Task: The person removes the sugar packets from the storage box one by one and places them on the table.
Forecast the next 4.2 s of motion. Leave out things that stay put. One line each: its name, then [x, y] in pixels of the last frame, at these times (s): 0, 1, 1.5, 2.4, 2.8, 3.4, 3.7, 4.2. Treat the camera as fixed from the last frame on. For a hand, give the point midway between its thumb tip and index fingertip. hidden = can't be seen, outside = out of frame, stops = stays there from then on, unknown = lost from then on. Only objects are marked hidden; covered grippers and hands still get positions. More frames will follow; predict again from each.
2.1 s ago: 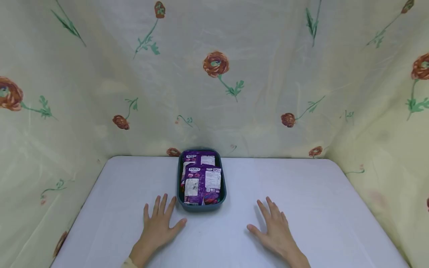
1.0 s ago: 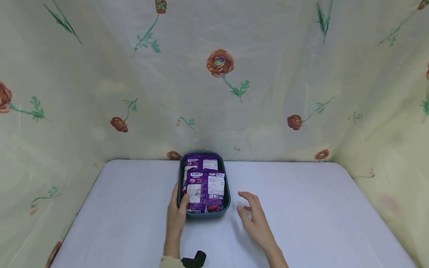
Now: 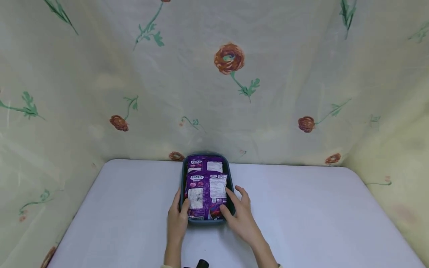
purple candy packet: [206, 196] [203, 196] [202, 194] [210, 188] [226, 182] [233, 183] [239, 181] [247, 181]
right hand: [232, 192] [223, 192] [219, 194] [233, 186] [249, 179] [256, 179] [262, 178] [270, 177]

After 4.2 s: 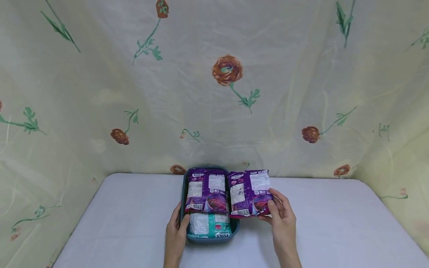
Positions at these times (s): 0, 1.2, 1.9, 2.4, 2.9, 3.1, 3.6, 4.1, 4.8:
purple candy packet: [250, 194] [256, 198] [256, 200] stops
right hand: [275, 190] [279, 193] [276, 198] [276, 199] [277, 200] [278, 200] [289, 197] [268, 190] [233, 198]

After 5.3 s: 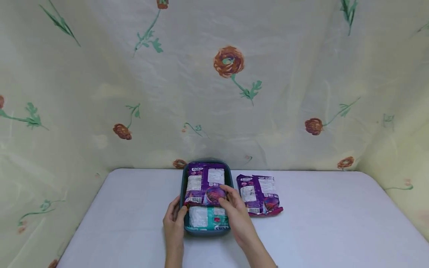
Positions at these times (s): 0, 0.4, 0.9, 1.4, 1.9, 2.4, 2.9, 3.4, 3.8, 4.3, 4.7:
purple candy packet: [205, 185] [204, 183] [204, 184] [205, 183] [205, 182] [206, 182] [211, 185] [218, 188] [229, 188] [241, 186] [246, 185]
right hand: [229, 187] [229, 189] [225, 184] [225, 180] [224, 179] [227, 180] [232, 183] [239, 184] [249, 183] [261, 182] [268, 181]

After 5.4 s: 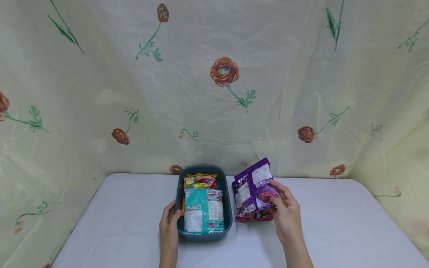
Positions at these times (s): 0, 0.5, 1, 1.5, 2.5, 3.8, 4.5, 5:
purple candy packet: [255, 188] [265, 188] [273, 188] [282, 189] [289, 193] [291, 202] stops
right hand: [275, 185] [283, 184] [291, 185] [300, 186] [307, 188] [312, 204] [312, 201] [295, 186]

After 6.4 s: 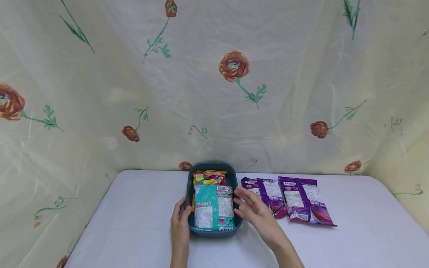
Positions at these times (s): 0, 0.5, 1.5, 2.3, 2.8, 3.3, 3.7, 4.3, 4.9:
teal candy packet: [214, 207] [214, 207] [213, 207] [210, 204] [210, 203] [211, 201] [214, 201] [222, 207] [233, 210]
right hand: [245, 191] [242, 191] [230, 188] [224, 196] [221, 196] [224, 195] [231, 194] [242, 201] [255, 205]

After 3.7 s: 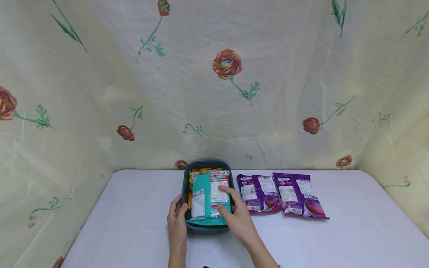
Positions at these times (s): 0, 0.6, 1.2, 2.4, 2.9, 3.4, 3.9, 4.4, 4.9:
teal candy packet: [210, 198] [218, 204] [229, 206] [254, 216] [262, 220] [264, 225] [265, 229] stops
right hand: [226, 191] [237, 197] [250, 201] [273, 211] [282, 215] [283, 218] [285, 221] stops

